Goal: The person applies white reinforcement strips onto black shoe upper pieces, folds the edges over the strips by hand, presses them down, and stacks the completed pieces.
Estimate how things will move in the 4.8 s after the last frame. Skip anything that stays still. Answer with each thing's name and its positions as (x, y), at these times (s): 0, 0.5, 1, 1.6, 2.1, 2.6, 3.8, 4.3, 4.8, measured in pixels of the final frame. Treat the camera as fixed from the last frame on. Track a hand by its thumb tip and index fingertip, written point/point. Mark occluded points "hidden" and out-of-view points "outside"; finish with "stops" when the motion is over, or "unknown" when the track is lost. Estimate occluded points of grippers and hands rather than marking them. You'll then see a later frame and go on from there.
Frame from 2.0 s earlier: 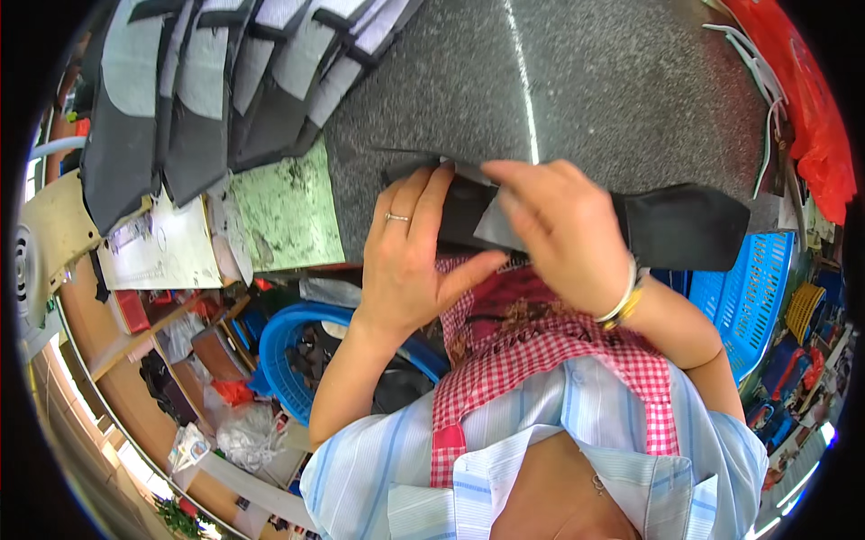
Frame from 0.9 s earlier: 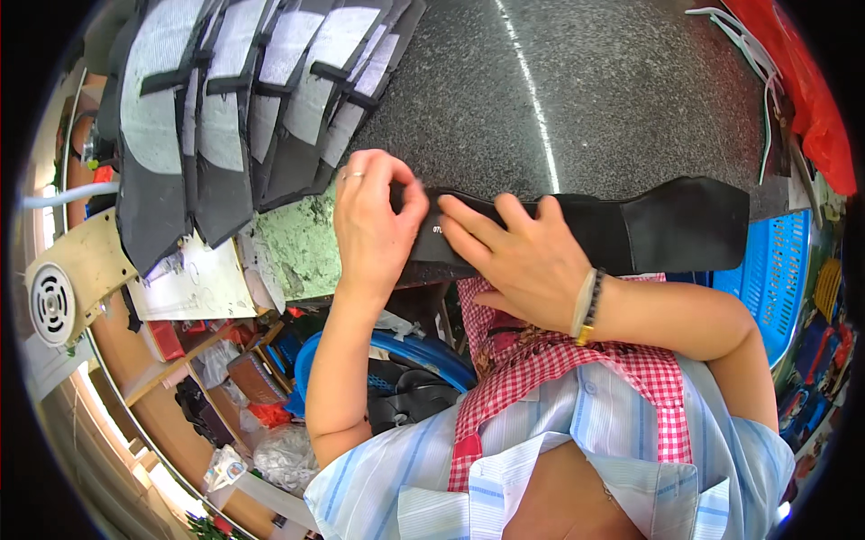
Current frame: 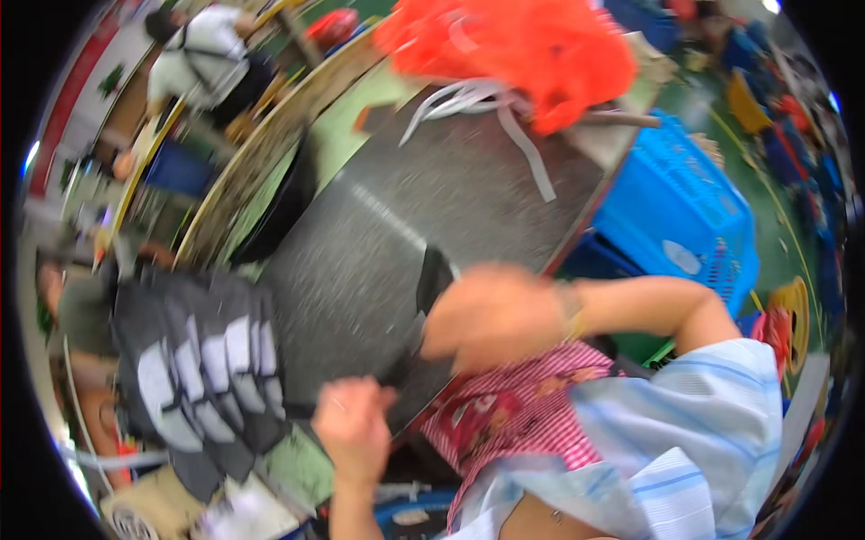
black shoe upper piece: (422, 331) (261, 248) (261, 248) (261, 248) (261, 248) (261, 248) (261, 248) (261, 248) hidden
black shoe upper piece: (155, 378) (155, 378) (138, 394) (378, 356) (380, 385) (380, 385) (411, 367) (413, 388) (404, 393)
white reinforcement strip: hidden (428, 122) (471, 121) (460, 230) (429, 379) (411, 381) (431, 342) (379, 418) (375, 424)
left hand: (384, 397)/(376, 391) (265, 265)/(238, 242) (158, 432)/(140, 420) (417, 387)/(409, 372) (390, 432)/(379, 424) (378, 435)/(374, 433) (436, 358)/(401, 322) (441, 362)/(435, 337) (446, 357)/(436, 334)
right hand: (464, 363)/(438, 347) (444, 96)/(441, 92) (468, 95)/(457, 108) (479, 182)/(452, 212) (411, 382)/(408, 377) (419, 374)/(416, 365) (447, 318)/(437, 285) (475, 329)/(461, 310) (495, 277)/(444, 303)

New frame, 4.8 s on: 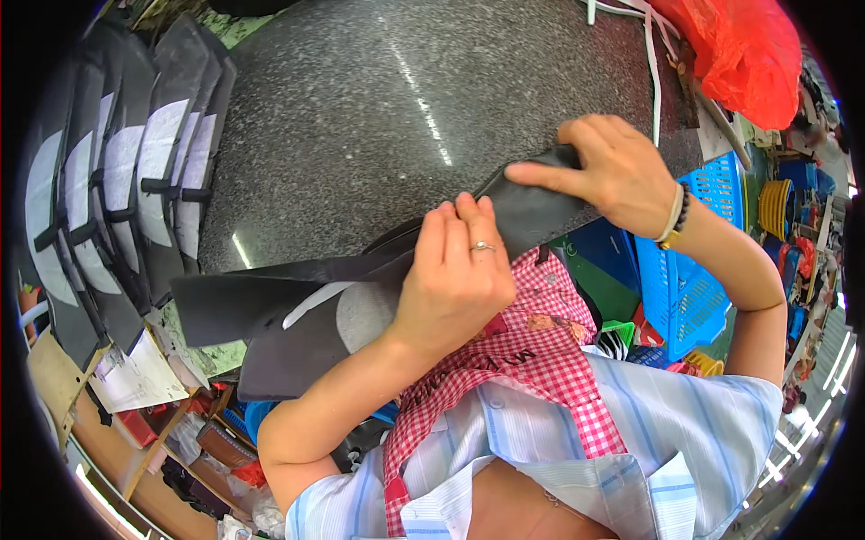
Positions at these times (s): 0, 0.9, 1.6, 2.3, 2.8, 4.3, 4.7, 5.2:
black shoe upper piece: (399, 263) (378, 265) (393, 263) (394, 277) (397, 268) (383, 274) (409, 239) outside
white reinforcement strip: (331, 290) (329, 261) hidden hidden hidden hidden hidden hidden
left hand: (472, 236)/(476, 200) (360, 305)/(329, 269) (275, 255)/(267, 263) (271, 269)/(257, 279) (399, 320)/(370, 271) (472, 272)/(478, 220) (396, 295)/(409, 259) outside
right hand: (584, 176)/(515, 168) (373, 279)/(337, 234) (393, 308)/(350, 275) (394, 330)/(357, 296) (462, 299)/(413, 266) (526, 196)/(502, 144) (516, 286)/(470, 243) outside

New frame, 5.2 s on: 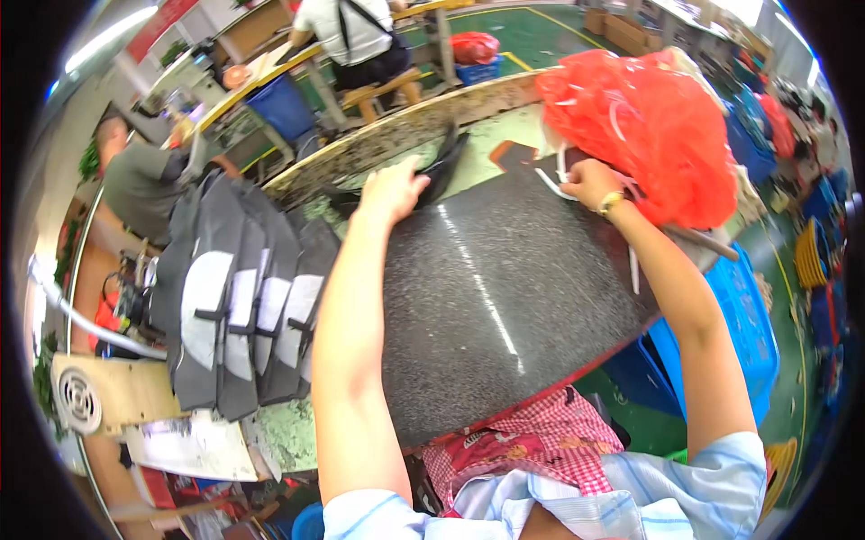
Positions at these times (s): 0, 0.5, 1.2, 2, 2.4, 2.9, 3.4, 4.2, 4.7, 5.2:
black shoe upper piece: (203, 297) (223, 284) (487, 333) (489, 359) (489, 359) (489, 359) (489, 359) (498, 355) (527, 368) (496, 382)
white reinforcement strip: (557, 182) (587, 237) (621, 267) (542, 356) (524, 370) (515, 368) (499, 370) (502, 369) (541, 349) (455, 389)
left hand: (424, 180)/(416, 160) (234, 296)/(200, 260) (492, 373)/(491, 351) (501, 410)/(492, 399) (443, 404)/(436, 401) (439, 400)/(433, 402) (438, 391)/(441, 384) (517, 412)/(514, 372) (523, 355)/(519, 309) (540, 379)/(547, 353)
right hand: (559, 185)/(574, 184) (589, 239)/(583, 249) (625, 266)/(604, 271) (540, 381)/(520, 381) (523, 377)/(516, 368) (528, 367)/(527, 358) (522, 367)/(526, 360) (563, 334)/(574, 302) (588, 360)/(569, 335) (608, 343)/(565, 340)

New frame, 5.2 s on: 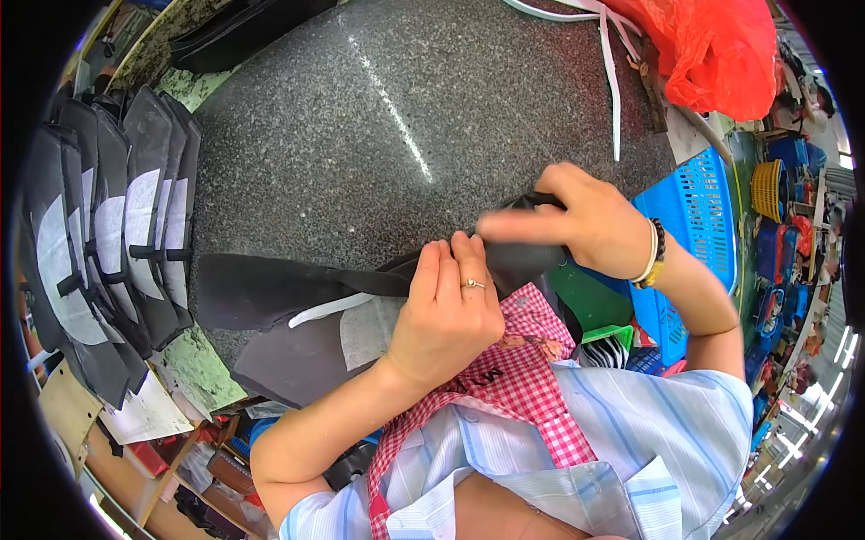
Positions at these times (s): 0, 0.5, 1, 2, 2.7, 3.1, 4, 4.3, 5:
black shoe upper piece: (250, 30) hidden hidden hidden hidden hidden (279, 17) (254, 54) (372, 249)
black shoe upper piece: (399, 290) (398, 289) (376, 272) (362, 312) (370, 301) (399, 298) hidden (224, 2) (197, 36)
white reinforcement strip: (345, 304) (352, 286) (361, 268) hidden hidden hidden hidden hidden hidden
left hand: (464, 279)/(472, 240) (388, 332)/(373, 292) (367, 331)/(353, 298) (286, 264)/(275, 282) (325, 323)/(298, 283) (398, 329)/(405, 302) (175, 55)/(153, 52) outside (390, 271)/(379, 245)
right hand: (561, 229)/(498, 221) (495, 306)/(443, 275) (434, 262)/(436, 261) (388, 338)/(355, 304) (422, 336)/(368, 298) (459, 339)/(423, 309) (341, 12)/outside (310, 41)/(310, 19) (418, 245)/(398, 208)

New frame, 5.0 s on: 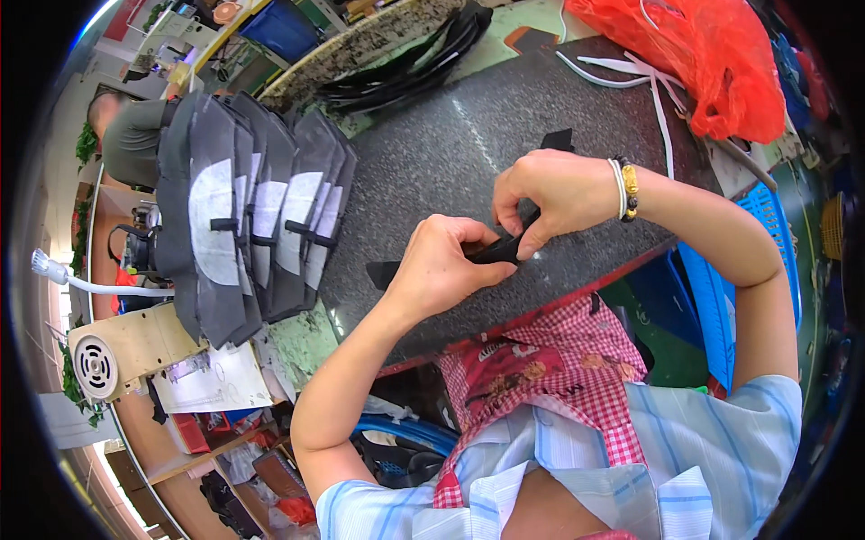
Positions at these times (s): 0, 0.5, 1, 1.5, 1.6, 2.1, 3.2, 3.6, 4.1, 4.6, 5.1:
black shoe upper piece: (497, 250) (537, 261) (537, 284) (564, 359) (569, 365) (583, 356) (389, 91) stops
black shoe upper piece: (212, 223) (212, 223) (212, 223) (212, 223) (212, 223) (212, 223) (179, 178) (496, 251) (488, 275) stops
white reinforcement strip: hidden hidden hidden hidden hidden hidden hidden (592, 67) (594, 260) (516, 299) (508, 288)
left hand: (508, 270)/(501, 251) (527, 298)/(527, 281) (534, 324)/(539, 307) (567, 383)/(569, 361) (569, 394)/(570, 373) (572, 387)/(575, 363) (197, 280)/(168, 256) (500, 310)/(508, 277) (542, 323)/(533, 297) (444, 321)/(436, 315) (452, 319)/(446, 311)
right hand: (530, 252)/(517, 225) (561, 278)/(549, 264) (574, 307)/(563, 301) (579, 341)/(571, 326) (580, 346)/(571, 331) (593, 349)/(576, 318) (472, 79)/(463, 59) (617, 79)/(617, 75) (602, 214)/(584, 255) (536, 292)/(540, 277) (530, 281)/(539, 267)

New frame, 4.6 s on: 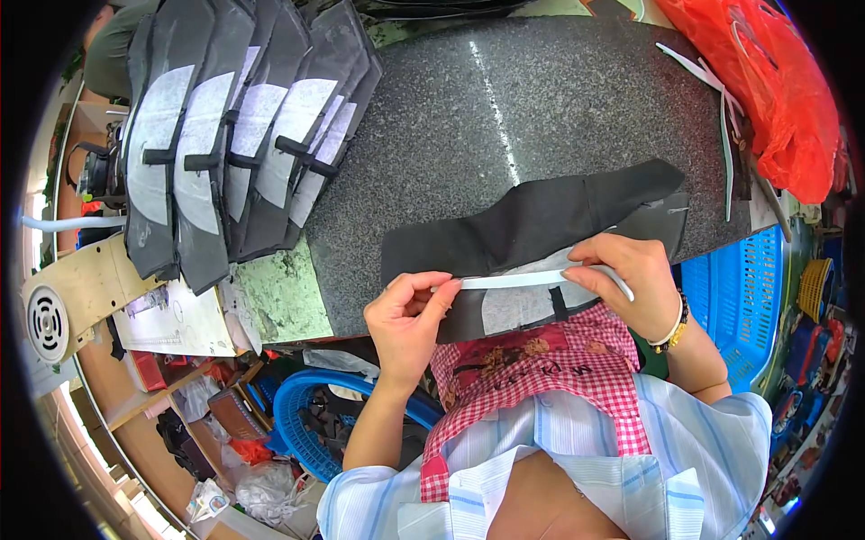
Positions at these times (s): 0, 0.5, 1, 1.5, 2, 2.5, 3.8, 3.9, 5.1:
black shoe upper piece: (534, 250) (534, 250) (523, 250) (530, 244) (520, 261) (520, 256) (520, 259) (516, 260) (516, 266)
white reinforcement strip: (547, 277) (540, 261) (531, 262) (577, 242) (468, 271) (464, 270) (482, 255) stops
left hand: (454, 285)/(446, 276) (466, 285)/(462, 275) (575, 312)/(558, 264) (576, 274)/(578, 224) (577, 271)/(589, 246) (578, 273)/(590, 245) (445, 285)/(443, 248) (434, 281)/(441, 249) (438, 280)/(440, 247)
right hand: (574, 275)/(580, 259) (564, 258)/(577, 246) (623, 233)/(623, 220) (623, 235)/(632, 199) (658, 234)/(644, 218) (667, 241)/(632, 213) (519, 263)/(504, 229) (518, 265)/(503, 231) (511, 260)/(493, 228)

